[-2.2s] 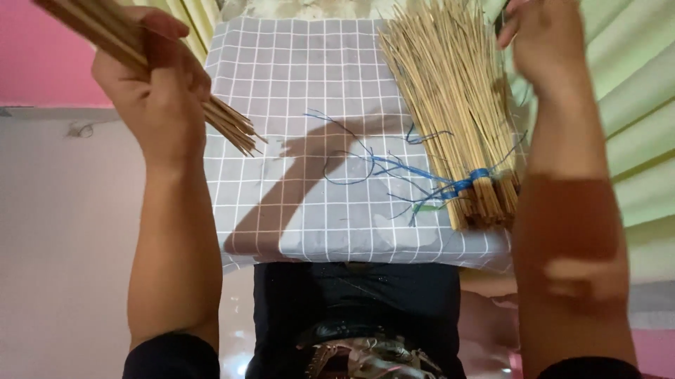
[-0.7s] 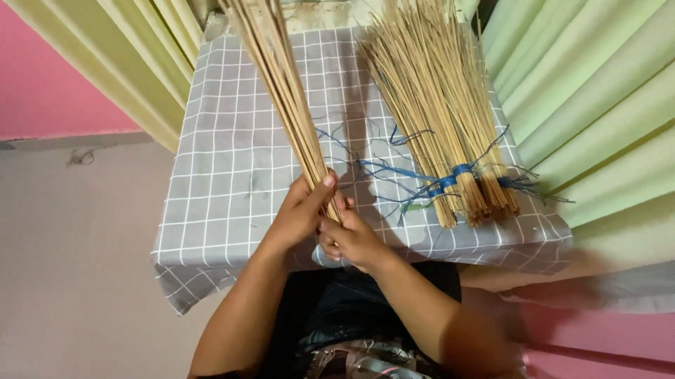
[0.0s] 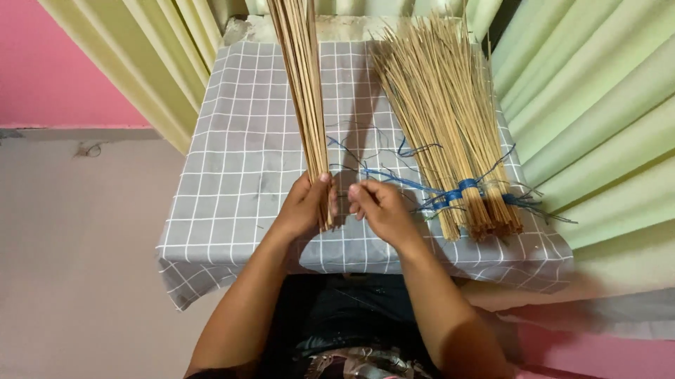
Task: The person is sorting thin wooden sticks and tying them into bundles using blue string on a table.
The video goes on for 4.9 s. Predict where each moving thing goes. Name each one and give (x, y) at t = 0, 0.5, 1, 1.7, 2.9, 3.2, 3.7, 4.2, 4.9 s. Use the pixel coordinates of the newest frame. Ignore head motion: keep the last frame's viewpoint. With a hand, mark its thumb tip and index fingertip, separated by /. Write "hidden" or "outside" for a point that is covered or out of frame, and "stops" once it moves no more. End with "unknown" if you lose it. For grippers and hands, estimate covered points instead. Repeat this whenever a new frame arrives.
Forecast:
bunch of thin wooden sticks: (307, 95) (356, 107) (335, 117) (352, 113) (339, 113) (334, 113) (343, 115) (350, 124) (352, 124)
left hand: (324, 175)/(335, 187) (350, 193)/(354, 201) (344, 194)/(343, 202) (355, 201)/(351, 207) (355, 200)/(348, 201) (352, 201)/(349, 205) (353, 203)/(347, 208) (353, 206)/(346, 211) (351, 201)/(343, 209)
right hand: (352, 188)/(348, 195) (354, 190)/(350, 192) (384, 184)/(375, 185) (371, 184)/(366, 185) (353, 194)/(354, 184) (386, 182)/(378, 184) (381, 183)/(373, 191) (366, 188)/(367, 189) (371, 185)/(372, 187)

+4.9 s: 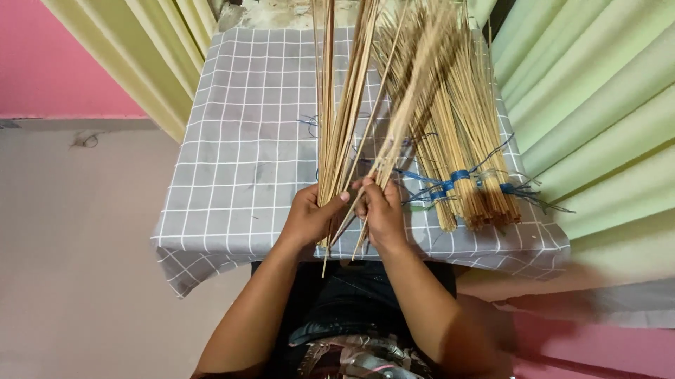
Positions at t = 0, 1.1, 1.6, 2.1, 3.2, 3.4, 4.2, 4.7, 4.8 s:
bunch of thin wooden sticks: (348, 114) (358, 117) (366, 118) (378, 116) (386, 120) stops
left hand: (347, 193)/(340, 201) (354, 196)/(343, 209) (353, 196)/(344, 210) (359, 201)/(352, 202) (354, 201)/(347, 207) (356, 199)/(351, 205) (363, 201)/(349, 202) (366, 200)/(351, 202) (360, 198)/(348, 205)
right hand: (368, 177)/(368, 178) (365, 179)/(365, 186) (372, 176)/(365, 185) (357, 184)/(361, 182) (376, 176)/(371, 170) (360, 185)/(361, 181) (364, 179)/(365, 177) (355, 185)/(358, 185) (360, 181)/(359, 189)

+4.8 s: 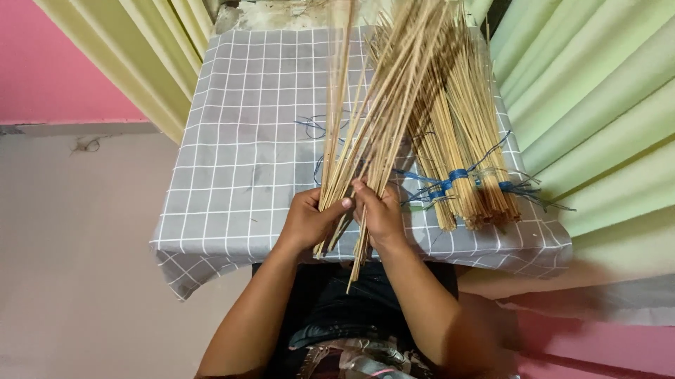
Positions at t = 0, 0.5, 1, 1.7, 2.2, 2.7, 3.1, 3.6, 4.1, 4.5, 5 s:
bunch of thin wooden sticks: (380, 121) (384, 120) (385, 120) (387, 120) (390, 123) (396, 126) stops
left hand: (357, 199)/(345, 206) (357, 202)/(345, 213) (359, 205)/(347, 215) (354, 198)/(346, 216) (355, 190)/(349, 202) (352, 194)/(346, 203) (351, 193)/(345, 208) (354, 201)/(345, 220) stops

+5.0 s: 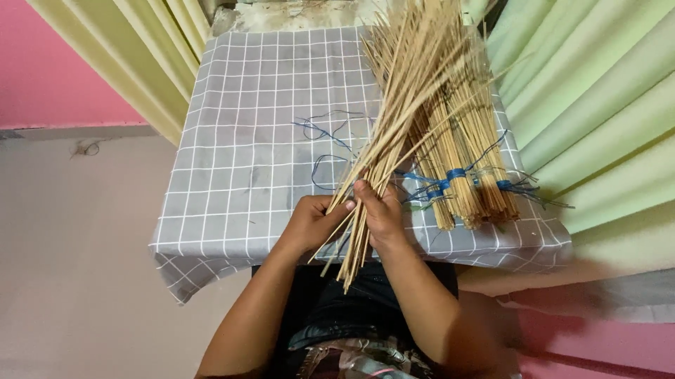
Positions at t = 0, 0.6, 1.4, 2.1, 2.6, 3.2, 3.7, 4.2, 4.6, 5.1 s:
bunch of thin wooden sticks: (394, 128) (397, 132) (400, 126) (485, 99) (300, 95) (190, 113) (255, 110) (323, 110) (171, 244) (132, 268)
left hand: (352, 204)/(340, 222) (348, 198)/(344, 224) (367, 232)/(348, 238) (372, 219)/(376, 196) (337, 220)/(324, 171) (211, 219)/(307, 163) (330, 208)/(356, 199) (274, 169)/(265, 152) (294, 239)/(296, 244) (234, 215)/(224, 228)
right hand: (357, 179)/(359, 185) (358, 177)/(361, 183) (355, 188)/(350, 181) (449, 160)/(412, 156) (328, 212)/(330, 211) (303, 230)/(322, 242) (322, 258)/(340, 264) (342, 214)/(359, 232) (330, 249)/(317, 238) (361, 137)/(354, 140)

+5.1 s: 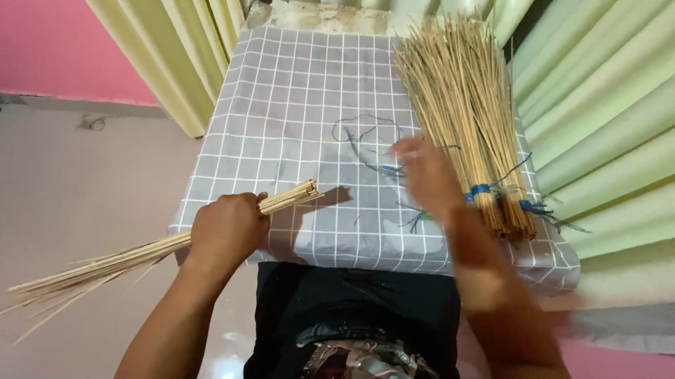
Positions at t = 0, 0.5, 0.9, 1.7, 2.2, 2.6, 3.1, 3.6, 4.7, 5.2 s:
bunch of thin wooden sticks: (163, 247) (184, 186) (261, 152) (312, 123) (252, 101) (248, 127) (239, 126) (283, 157) (282, 206) (298, 217)
piece of blue string: (378, 164) (429, 193) (418, 164) (424, 149) (275, 90) (236, 101) (291, 81) (361, 141) (414, 240) (429, 248)
left hand: (267, 206)/(253, 217) (291, 144)/(273, 163) (423, 207)/(352, 159) (417, 199)/(363, 123) (259, 68)/(281, 82) (292, 83)/(304, 109) (288, 62)/(307, 85) (373, 131)/(368, 155) (401, 213)/(389, 207) (415, 235)/(405, 224)
right hand: (403, 144)/(395, 146) (440, 173)/(419, 172) (440, 142)/(422, 144) (511, 145)/(499, 143) (565, 170)/(553, 174) (568, 230)/(565, 237) (556, 302)/(568, 310) (501, 325)/(482, 293) (456, 209)/(448, 211) (435, 239)/(420, 243)

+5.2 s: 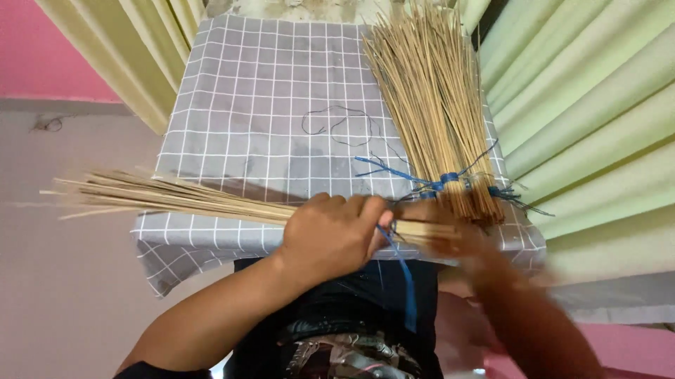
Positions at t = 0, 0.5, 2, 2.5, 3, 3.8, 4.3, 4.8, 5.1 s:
bunch of thin wooden sticks: (258, 212) (261, 221) (238, 216) (243, 219) (239, 218) (227, 216) (240, 223) (231, 225) (224, 231)
piece of blue string: (393, 236) (392, 248) (369, 220) (369, 214) (371, 220) (350, 194) (368, 226) (367, 223) (349, 212)
left hand: (380, 223)/(370, 213) (382, 235)/(367, 228) (358, 212)/(349, 206) (354, 203)/(345, 202) (357, 213)/(348, 207) (337, 186)/(325, 188) (354, 217)/(342, 217) (350, 218)/(340, 215) (335, 208)/(325, 206)
right hand: (403, 227)/(390, 231) (392, 220)/(407, 233) (378, 252)/(387, 261) (375, 250)/(363, 247) (373, 230)/(372, 233) (354, 263)/(348, 265) (384, 189)/(374, 190) (399, 218)/(385, 214) (368, 225)/(351, 225)

